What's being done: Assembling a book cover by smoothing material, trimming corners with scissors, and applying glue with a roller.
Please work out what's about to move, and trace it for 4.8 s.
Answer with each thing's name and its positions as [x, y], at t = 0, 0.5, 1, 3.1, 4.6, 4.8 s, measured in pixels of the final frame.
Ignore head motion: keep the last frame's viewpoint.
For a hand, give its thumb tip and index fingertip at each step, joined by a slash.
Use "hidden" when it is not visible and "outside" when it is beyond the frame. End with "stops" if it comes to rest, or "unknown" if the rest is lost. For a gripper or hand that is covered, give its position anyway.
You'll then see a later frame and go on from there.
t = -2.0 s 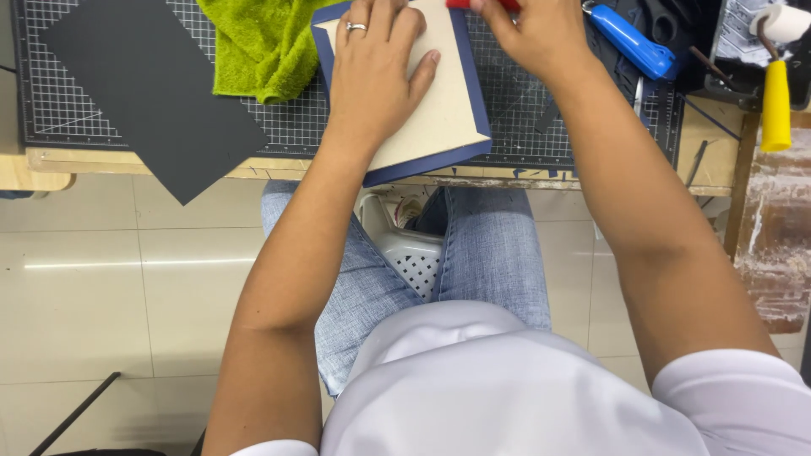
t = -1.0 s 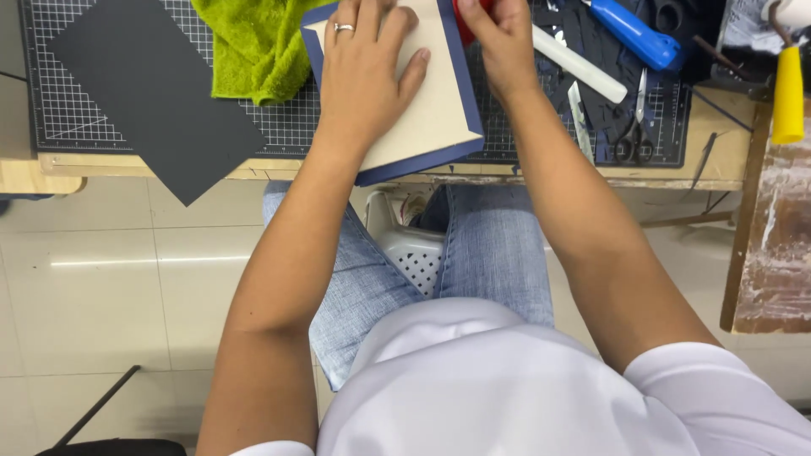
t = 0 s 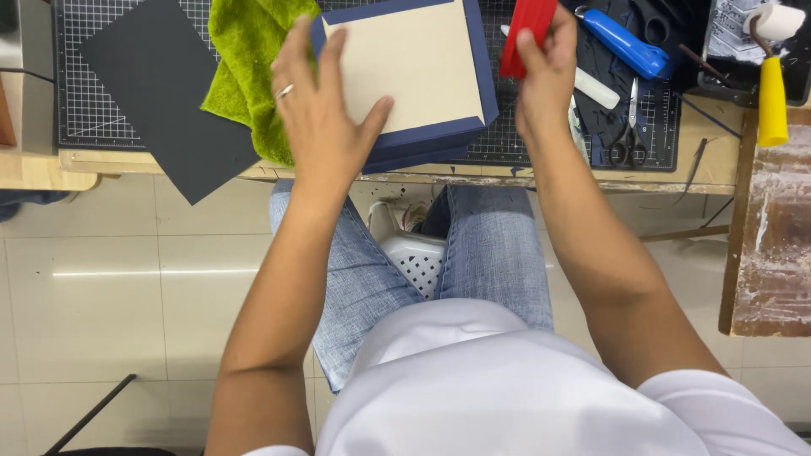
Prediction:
navy and cream box-shaped cover: [403, 79] [403, 74] [401, 74] [410, 94] [397, 109] [398, 113]
red plastic squeegee: [528, 34] [491, 75] outside [454, 121] [439, 104] [434, 105]
left hand: [393, 101]/[349, 38] [442, 65]/[441, 29] [442, 68]/[440, 30] [423, 57]/[405, 54] [339, 182]/[329, 171] [330, 184]/[319, 173]
right hand: [520, 35]/[534, 15] [489, 97]/[492, 67] [483, 3]/outside [442, 130]/[456, 96] [415, 107]/[431, 99] [405, 114]/[423, 104]

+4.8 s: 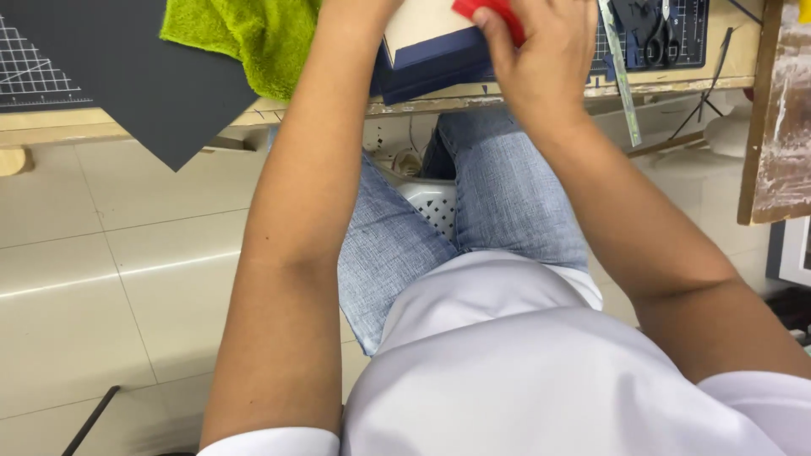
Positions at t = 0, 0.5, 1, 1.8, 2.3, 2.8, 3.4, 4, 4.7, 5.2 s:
navy and cream box-shaped cover: [433, 32] hidden hidden outside outside [474, 5] [464, 16] [454, 21] [459, 25] [445, 2]
red plastic squeegee: [489, 13] [556, 21] [501, 12] outside stops
small black-handled scissors: [664, 33] [664, 33] [664, 33] [664, 33] [662, 45] [688, 58] [572, 13] outside outside [657, 22]
right hand: [473, 19]/[490, 6] [542, 22]/[562, 13] [503, 30]/outside [646, 15]/outside [662, 70]/[676, 70] [687, 86]/[705, 80] [570, 65]/[615, 17] [545, 53]/outside [551, 28]/[591, 14] [647, 55]/[669, 49]

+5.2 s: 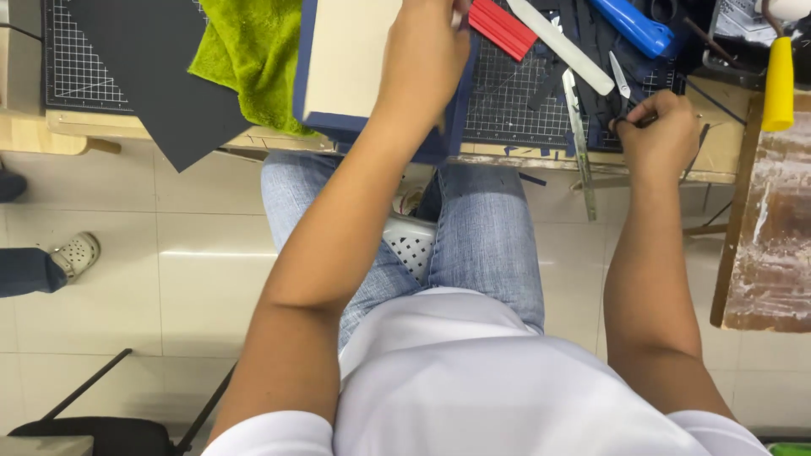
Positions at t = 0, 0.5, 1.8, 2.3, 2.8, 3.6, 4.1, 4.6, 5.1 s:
navy and cream box-shaped cover: [378, 63] hidden [422, 54] [418, 54] [427, 78] [439, 82] [440, 73] [438, 79] [437, 80]
small black-handled scissors: [626, 99] [622, 104] [622, 81] stops
yellow-handled glue roller: [778, 63] [778, 63] outside [803, 11] outside outside outside outside outside
right hand: [617, 127]/[634, 124] [619, 128]/[626, 116] [784, 37]/outside [782, 56]/[804, 35] [612, 106]/[628, 61] [548, 79]/[552, 39] [525, 33]/outside [527, 17]/outside [512, 15]/outside

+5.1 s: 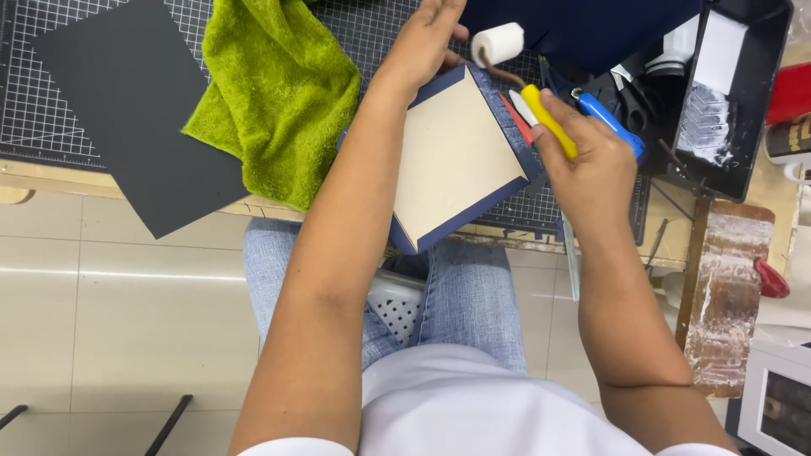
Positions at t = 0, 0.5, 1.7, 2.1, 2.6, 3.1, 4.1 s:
yellow-handled glue roller: [532, 95] [533, 99] [565, 156] [592, 188] [613, 212] [602, 213] [746, 190]
left hand: outside outside/[472, 17] outside/[494, 3] outside/[491, 38] [484, 3]/[489, 39] outside/[491, 35] [570, 73]/[573, 22]
right hand: [539, 128]/[547, 94] [543, 139]/[553, 105] [570, 198]/[584, 162] [597, 226]/[612, 192] [620, 248]/[634, 215] [607, 251]/[623, 214] [733, 208]/[760, 192]

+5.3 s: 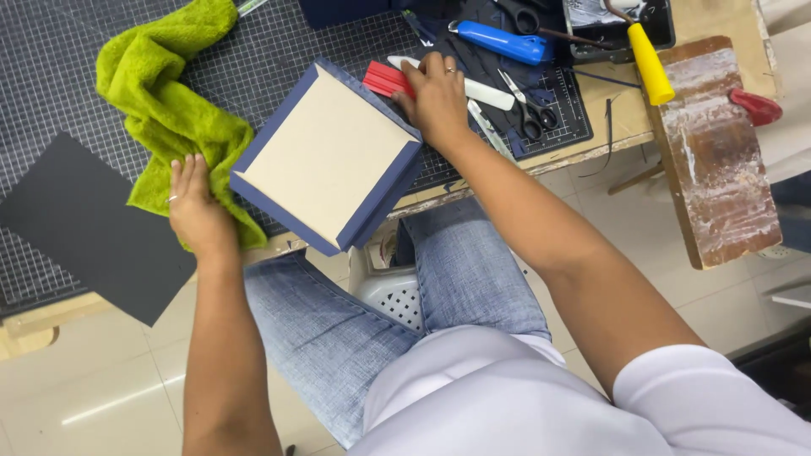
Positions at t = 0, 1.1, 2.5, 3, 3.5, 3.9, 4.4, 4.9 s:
navy and cream box-shaped cover: [327, 157] [312, 149] [319, 142] [319, 142] [322, 140] [325, 139] [338, 121] [336, 123]
red plastic squeegee: [390, 81] [389, 121] hidden [395, 157] [376, 212] [378, 129] [342, 44] [336, 78]
green towel: [177, 120] [179, 192] stops
left hand: [198, 198]/[196, 159] [329, 123]/[301, 80] [315, 98]/[247, 79] [317, 98]/[257, 87] unknown
right hand: [392, 95]/[401, 62] [410, 136]/[402, 113] [350, 59]/[346, 65] [430, 147]/[413, 141] [393, 206]/[387, 196] [400, 125]/[398, 105] [392, 36]/[373, 31] [392, 56]/[372, 56]

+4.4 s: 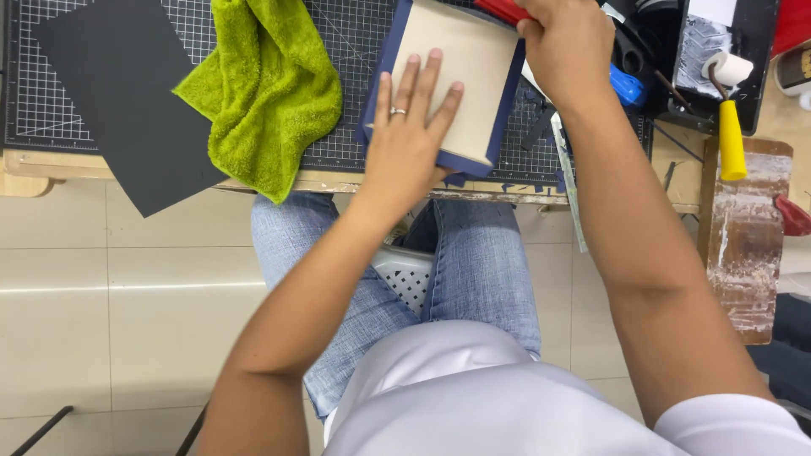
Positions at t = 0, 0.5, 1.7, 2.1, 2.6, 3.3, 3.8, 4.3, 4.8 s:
navy and cream box-shaped cover: [446, 84] [445, 84] [443, 89] [442, 102] stops
red plastic squeegee: [504, 9] [487, 39] [446, 16] [456, 30] [460, 49] [426, 34] [422, 32] [442, 8] [448, 36]
left hand: [453, 173]/[457, 80] [461, 169]/[462, 88] [462, 175]/[462, 93] [471, 183]/[465, 107] [475, 183]/[463, 105] [467, 184]/[462, 109] [458, 190]/[460, 104] stops
right hand: [533, 23]/[517, 11] [525, 43]/[507, 34] [484, 36]/[462, 2] [496, 52]/[469, 23] [499, 55]/[468, 31] [453, 52]/[434, 27] [454, 51]/[431, 24] [477, 35]/[448, 0] [478, 66]/[461, 27]

